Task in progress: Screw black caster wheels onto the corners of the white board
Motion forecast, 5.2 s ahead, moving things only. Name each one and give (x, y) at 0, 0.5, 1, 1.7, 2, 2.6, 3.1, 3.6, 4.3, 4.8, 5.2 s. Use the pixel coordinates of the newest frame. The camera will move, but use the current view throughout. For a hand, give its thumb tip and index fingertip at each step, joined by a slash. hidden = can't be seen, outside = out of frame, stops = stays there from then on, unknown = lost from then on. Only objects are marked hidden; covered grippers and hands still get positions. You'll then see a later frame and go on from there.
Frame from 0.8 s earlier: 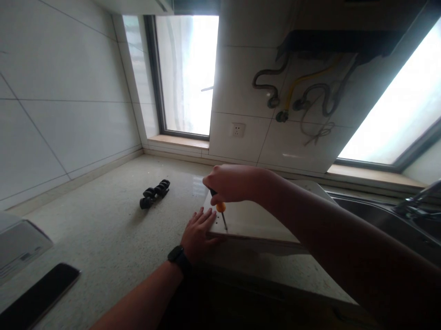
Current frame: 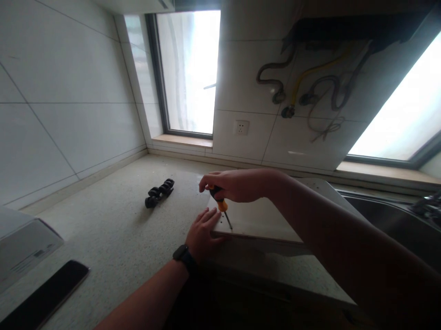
orange and black screwdriver: (223, 205) (221, 203) (224, 201) (225, 201) (230, 199) (377, 309) (352, 289) (350, 282) (339, 257) hidden hidden
white board: (269, 211) (269, 211) (269, 211) (269, 211) (269, 211) (269, 211) (327, 220) (322, 224) (306, 218) (303, 215) (303, 215)
left hand: (229, 238)/(222, 212) (229, 238)/(222, 210) (229, 237)/(222, 210) (229, 238)/(222, 210) (228, 237)/(222, 211) (230, 237)/(224, 212) (236, 246)/(234, 221) (243, 252)/(243, 227) (268, 274)/(270, 239) (246, 260)/(250, 247) (190, 217)/(187, 213)
right hand: (218, 196)/(201, 193) (207, 194)/(203, 184) (212, 190)/(205, 177) (209, 193)/(208, 183) (219, 190)/(219, 169) (356, 254)/(355, 242) (333, 272)/(328, 245) (339, 276)/(331, 244) (334, 254)/(339, 227) (339, 250)/(348, 235) (332, 263)/(335, 270)

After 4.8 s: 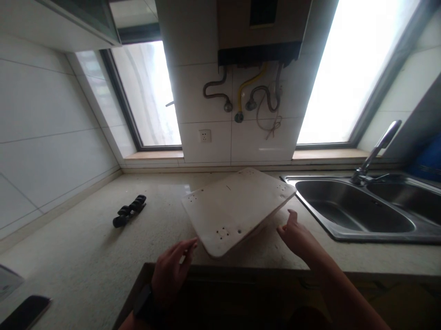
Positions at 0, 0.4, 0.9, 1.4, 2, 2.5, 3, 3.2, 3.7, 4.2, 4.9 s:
black caster wheel: (119, 221) (119, 221) (119, 220) (125, 220) (201, 221) (211, 221) (215, 226) (218, 226) (218, 227) (219, 225) (224, 223)
left hand: (192, 251)/(197, 239) (150, 225)/(149, 223) (128, 219)/(110, 220) (134, 218)/(129, 216) (202, 228)/(203, 214) (211, 227)/(213, 215) (217, 230)/(217, 219) (219, 232)/(219, 220) (220, 235)/(220, 220) (210, 224)/(216, 211) (223, 226)/(225, 213)
right hand: (279, 226)/(287, 213) (279, 238)/(283, 244) stops

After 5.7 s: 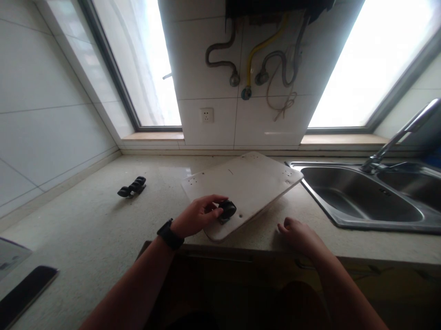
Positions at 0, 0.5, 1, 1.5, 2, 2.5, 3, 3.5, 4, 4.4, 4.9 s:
orange and black screwdriver: hidden hidden hidden (287, 242) (288, 274) (287, 263) (286, 249) (287, 244) (285, 239) (284, 241) (286, 244)
white board: (241, 189) (241, 189) (241, 189) (236, 195) (234, 203) (232, 201) (229, 198) (231, 196) (226, 197) stops
black caster wheel: (227, 211) (227, 211) (260, 217) stops
left hand: (224, 211)/(228, 199) (222, 208)/(228, 198) (195, 221)/(209, 199) (209, 238)/(212, 210) (233, 261)/(223, 230) (238, 261)/(226, 229) (232, 257)/(230, 231) (213, 244)/(230, 227) (215, 244)/(227, 231) (204, 242)/(212, 232) (147, 216)/(157, 215)
right hand: (279, 225)/(283, 231) (279, 225)/(284, 231) (279, 225)/(284, 231) (272, 237)/(272, 234) (267, 296)/(272, 230) (266, 282)/(270, 224) (273, 268)/(270, 219) (273, 260)/(270, 217) (271, 258)/(266, 220) (270, 257)/(264, 230) (271, 259)/(263, 230)

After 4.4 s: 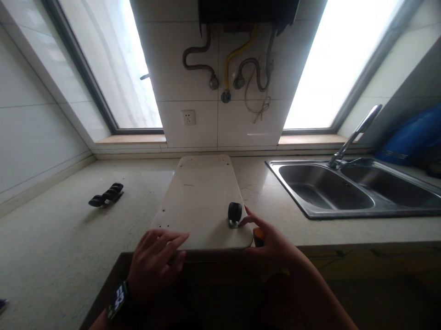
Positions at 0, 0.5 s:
left hand: (180, 246)/(188, 234) (121, 225)/(134, 222)

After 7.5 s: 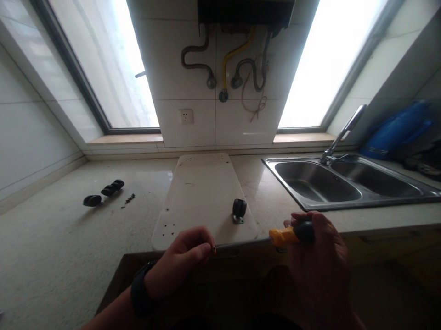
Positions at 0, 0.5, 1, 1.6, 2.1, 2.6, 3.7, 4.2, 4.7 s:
orange and black screwdriver: (281, 237) (282, 239) (280, 235) (277, 231) (288, 208) (264, 204) (257, 203) (227, 192) (229, 188)
small dark screw: (214, 247) (217, 247) (219, 244) (216, 239) (237, 219) (230, 214) (227, 214) (219, 214) (221, 214)
left hand: (211, 246)/(210, 253) (214, 245)/(213, 253) (217, 247)/(215, 253) (221, 249)/(216, 252) (214, 265)/(214, 278) (201, 259)/(207, 265) (194, 251)/(199, 253) (195, 250)/(198, 257) (194, 250)/(198, 257)

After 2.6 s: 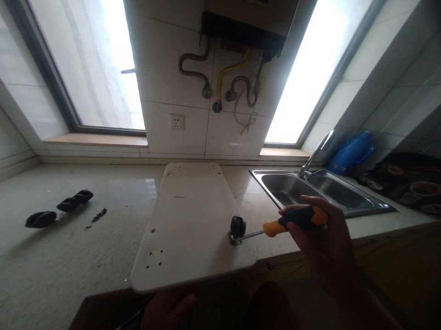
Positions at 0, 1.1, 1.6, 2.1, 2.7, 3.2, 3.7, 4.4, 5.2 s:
orange and black screwdriver: (275, 228) (270, 229) (242, 218) (242, 212) (243, 216) (242, 219) (242, 222) (242, 221) (247, 215)
small dark screw: (237, 240) (235, 241) (235, 246) stops
left hand: (195, 294)/(200, 299) (186, 283)/(190, 283) (187, 283)/(189, 289) (186, 282)/(189, 289) (186, 283)/(191, 287) (185, 283)/(190, 294) (184, 283)/(190, 284) (186, 283)/(190, 287) (187, 283)/(189, 298)
right hand: (289, 226)/(303, 200) (280, 228)/(292, 196) (254, 210)/(238, 177) (254, 197)/(235, 172) (246, 204)/(236, 186) (248, 207)/(232, 185) (248, 211)/(229, 179) (241, 207)/(233, 181) (237, 196)/(253, 189)

